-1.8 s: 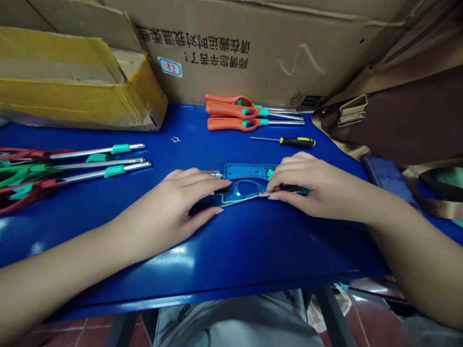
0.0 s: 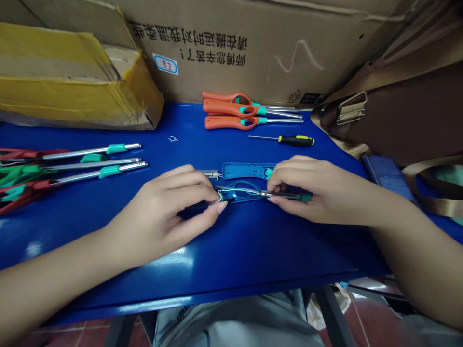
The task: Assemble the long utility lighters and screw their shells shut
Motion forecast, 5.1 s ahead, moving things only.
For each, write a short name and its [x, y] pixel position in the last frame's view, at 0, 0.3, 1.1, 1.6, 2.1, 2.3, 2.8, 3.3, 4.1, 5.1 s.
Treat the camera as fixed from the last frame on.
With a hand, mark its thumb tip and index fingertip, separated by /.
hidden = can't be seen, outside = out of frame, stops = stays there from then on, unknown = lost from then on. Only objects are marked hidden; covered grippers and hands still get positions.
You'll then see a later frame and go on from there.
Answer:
metal lighter nozzle tube with teal collar and hose: [282, 195] [277, 210] [272, 218] [271, 217] [279, 217] [275, 219] [278, 212] stops
black piezo igniter with white wire: [224, 196] [225, 204] [232, 220] [236, 213] [234, 205] [235, 206] [235, 207] [242, 217] [237, 205] [234, 203]
left hand: [222, 206]/[221, 210] [222, 199]/[220, 207] [232, 230]/[235, 216] [226, 229]/[245, 222] [230, 211]/[234, 206] [230, 211]/[233, 207] [231, 212]/[236, 206] [236, 221]/[243, 221] [230, 209]/[237, 207] [230, 210]/[235, 205]
right hand: [274, 199]/[275, 201] [270, 214]/[270, 218] [247, 213]/[244, 219] [248, 214]/[244, 220] [247, 224]/[245, 229] [244, 224]/[241, 224] [246, 216]/[246, 225] [242, 226]/[247, 234] [243, 222]/[242, 228] [247, 219]/[246, 226]

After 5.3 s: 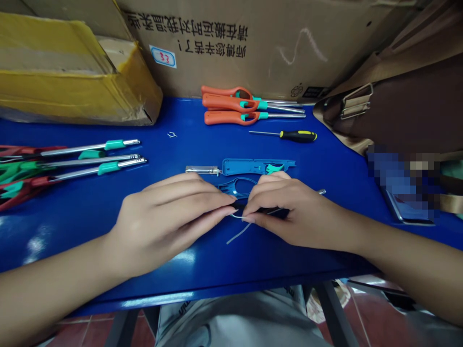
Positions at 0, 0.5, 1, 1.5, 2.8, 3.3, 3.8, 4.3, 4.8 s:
blue lighter shell half with finger loop: [237, 186] [237, 186] [237, 186] [237, 186] [237, 191] [238, 192] [241, 205] [238, 196] [234, 191]
metal lighter nozzle tube with teal collar and hose: [279, 208] [279, 210] [281, 210] [285, 192] [282, 194] [281, 195] [283, 197] [286, 197] [284, 186]
black piezo igniter with white wire: [237, 203] [233, 202] [232, 200] [231, 183] [231, 185] [232, 187] [241, 197] [229, 191] [225, 185]
left hand: [228, 215]/[238, 206] [229, 210]/[231, 207] [228, 208]/[231, 203] [220, 192]/[228, 181] [221, 202]/[232, 184] [223, 205]/[230, 188] [230, 216]/[239, 200] [221, 209]/[226, 195] [218, 200]/[222, 188]
right hand: [247, 217]/[247, 225] [250, 211]/[254, 222] [254, 213]/[256, 223] [257, 189]/[254, 195] [257, 191]/[254, 197] [255, 194]/[252, 199] [247, 197]/[247, 202] [271, 179]/[272, 186] [269, 189]/[272, 192]

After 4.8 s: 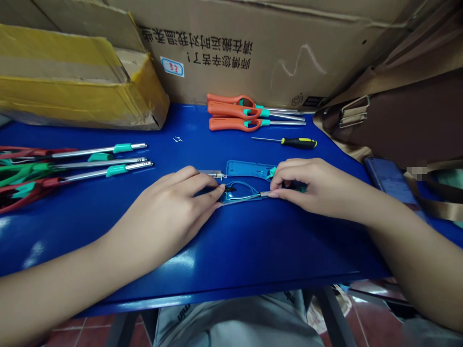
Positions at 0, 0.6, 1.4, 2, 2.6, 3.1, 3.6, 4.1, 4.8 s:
black piezo igniter with white wire: [229, 189] [233, 191] [236, 197] hidden hidden [233, 191] [234, 193] stops
left hand: [222, 203]/[225, 192] [226, 208]/[231, 194] [228, 214]/[232, 201] [227, 217]/[243, 197] [228, 219]/[242, 200] [209, 212]/[233, 194] [210, 220]/[238, 205] [220, 217]/[243, 202] [223, 215]/[245, 205]
right hand: [271, 193]/[274, 197] [273, 195]/[280, 200] [265, 195]/[275, 202] [254, 208]/[251, 206] [254, 208]/[249, 212] [262, 204]/[256, 205] [256, 202]/[255, 206] [254, 200]/[259, 206] [253, 198]/[258, 206]

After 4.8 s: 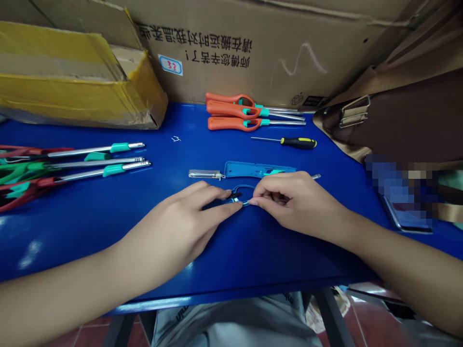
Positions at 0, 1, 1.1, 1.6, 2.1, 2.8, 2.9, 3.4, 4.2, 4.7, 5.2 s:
blue lighter shell half with finger loop: [242, 195] [242, 195] [242, 195] [242, 196] [241, 196] [242, 195] [242, 195] [241, 195] [243, 196] [219, 198] [219, 198]
left hand: [221, 216]/[244, 205] [214, 217]/[241, 207] [214, 217]/[241, 206] [216, 218]/[240, 208] [215, 219]/[241, 208] [215, 220]/[237, 210] [215, 220]/[237, 210] [220, 217]/[238, 209] [224, 216]/[237, 204] [224, 203]/[233, 185] [206, 176]/[210, 173]
right hand: [252, 199]/[257, 206] [260, 198]/[255, 203] [261, 198]/[256, 205] [257, 202]/[253, 205] [258, 203]/[253, 208] [257, 203]/[254, 207] [257, 203]/[253, 207] [256, 204]/[253, 206] [258, 203]/[254, 206] [275, 173]/[271, 174] [254, 211]/[247, 204]

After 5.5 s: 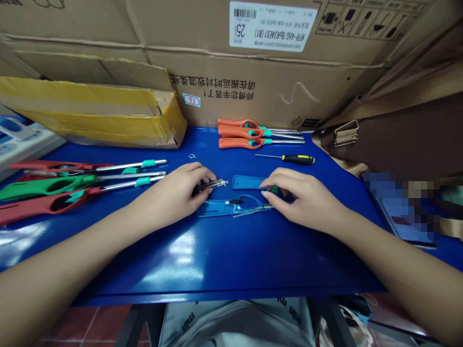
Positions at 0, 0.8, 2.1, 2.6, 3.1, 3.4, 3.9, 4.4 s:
blue lighter shell half with finger loop: [228, 207] [243, 205] [236, 208] [237, 209] stops
metal lighter nozzle tube with teal collar and hose: [270, 207] [270, 207] [270, 207] [284, 204] stops
teal plastic trigger: [274, 188] [273, 180] [248, 201] [247, 204] stops
left hand: [214, 188]/[215, 184] [231, 210]/[239, 193] [226, 212]/[231, 199] [227, 216]/[235, 205] [230, 217]/[237, 207] stops
right hand: [266, 193]/[260, 191] [281, 183]/[280, 182] [261, 204]/[255, 208] [262, 205]/[256, 211] stops

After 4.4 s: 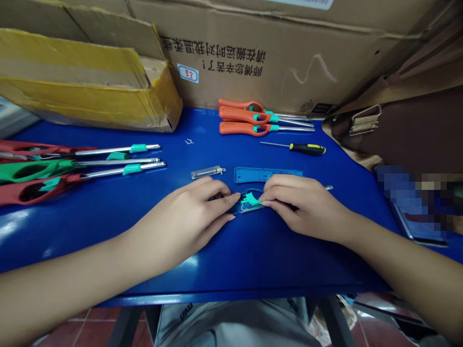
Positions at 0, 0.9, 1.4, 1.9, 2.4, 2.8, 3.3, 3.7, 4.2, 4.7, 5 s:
right hand: [267, 199]/[262, 209] [267, 203]/[260, 208] [265, 205]/[261, 212] [267, 202]/[263, 209] [266, 203]/[263, 209] [266, 204]/[261, 208] [267, 201]/[259, 206] [270, 204]/[258, 203] [264, 219]/[248, 201] [268, 218]/[248, 202] [268, 218]/[248, 201]

